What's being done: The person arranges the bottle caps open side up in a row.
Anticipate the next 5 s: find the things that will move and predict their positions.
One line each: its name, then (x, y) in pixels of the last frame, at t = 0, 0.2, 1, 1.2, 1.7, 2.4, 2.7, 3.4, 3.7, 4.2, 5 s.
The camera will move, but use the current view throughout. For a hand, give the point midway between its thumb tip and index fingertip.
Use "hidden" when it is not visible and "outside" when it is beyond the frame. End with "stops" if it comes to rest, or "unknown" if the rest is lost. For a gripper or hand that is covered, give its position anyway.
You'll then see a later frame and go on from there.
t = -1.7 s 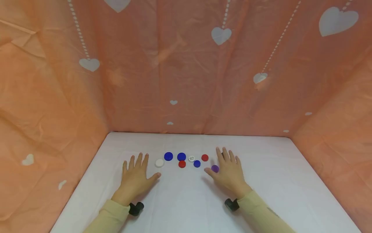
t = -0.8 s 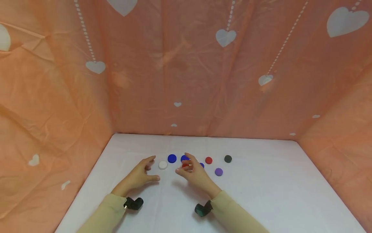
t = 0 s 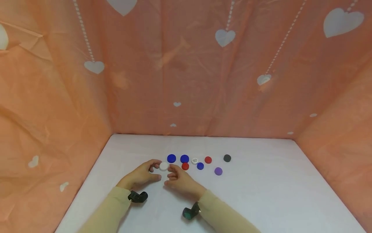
plain white bottle cap: (164, 166) (164, 167) (162, 171) (163, 172) (165, 173) (172, 178) (171, 179) (170, 182) (170, 181) (170, 182) (168, 188)
left hand: (159, 171) (159, 171) (160, 173) (161, 173) (162, 174) (168, 177) (168, 179) (165, 180) (165, 179) (164, 180) (165, 187)
right hand: (164, 174) (164, 174) (164, 176) (164, 176) (165, 175) (172, 178) (172, 180) (172, 181) (172, 181) (172, 181) (170, 188)

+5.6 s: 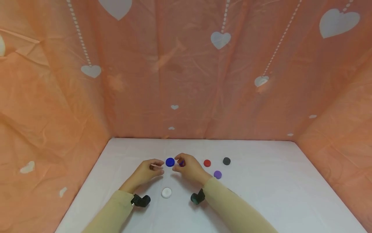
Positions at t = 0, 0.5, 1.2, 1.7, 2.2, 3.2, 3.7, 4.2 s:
large blue bottle cap: (170, 162) (170, 162) (169, 162) (172, 165) (175, 171) (174, 171) (173, 173) (174, 174)
left hand: (162, 168) (163, 163) (165, 164) (167, 167) (170, 172) stops
right hand: (171, 165) (170, 161) (169, 163) (171, 166) (174, 172) stops

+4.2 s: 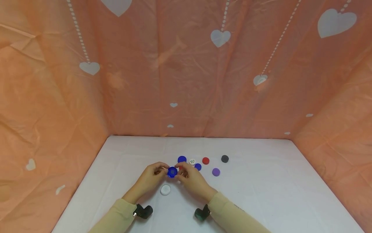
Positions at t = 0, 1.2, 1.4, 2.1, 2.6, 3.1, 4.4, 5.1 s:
large blue bottle cap: (173, 172) (174, 190) stops
left hand: (166, 171) (168, 192) (167, 193) (169, 192) (170, 167) (174, 159) (175, 160) (177, 168)
right hand: (173, 172) (174, 190) (174, 191) (173, 191) (184, 162) (185, 157) (179, 160) (181, 167)

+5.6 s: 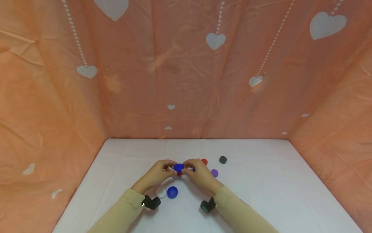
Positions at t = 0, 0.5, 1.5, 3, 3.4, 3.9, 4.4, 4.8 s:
large blue bottle cap: (179, 168) (180, 168) (180, 167) (180, 172) (182, 181) (182, 189) (182, 190) (181, 192)
left hand: (175, 170) (175, 168) (174, 168) (175, 173) (177, 184) (175, 192) (172, 195) (172, 196)
right hand: (180, 169) (180, 168) (182, 168) (180, 173) (182, 180) (181, 188) (180, 191) (179, 192)

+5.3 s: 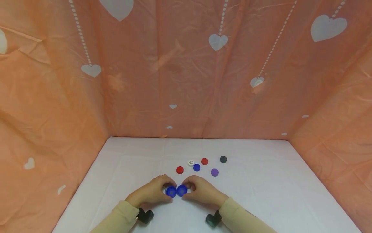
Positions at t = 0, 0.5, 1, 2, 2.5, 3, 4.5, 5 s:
red bottle cap: (180, 170) (180, 170) (180, 170) (178, 171) (179, 170) (179, 170) (186, 175) (187, 175)
left hand: (173, 194) (172, 172) (173, 172) (174, 174) (175, 173) (176, 172) (182, 175) (183, 175)
right hand: (179, 191) (181, 173) (180, 173) (178, 173) (178, 174) (178, 173) (185, 174) (187, 174)

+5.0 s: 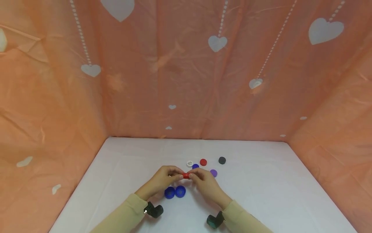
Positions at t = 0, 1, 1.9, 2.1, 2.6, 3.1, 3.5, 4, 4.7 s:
red bottle cap: (186, 175) (185, 174) (190, 181) (190, 183) (190, 188) stops
left hand: (181, 176) (180, 174) (187, 183) (187, 187) (186, 193) (185, 192) (185, 186) (190, 170) (191, 170)
right hand: (186, 175) (186, 174) (188, 183) (188, 185) (189, 189) (189, 190) (190, 185) (196, 168) (195, 168)

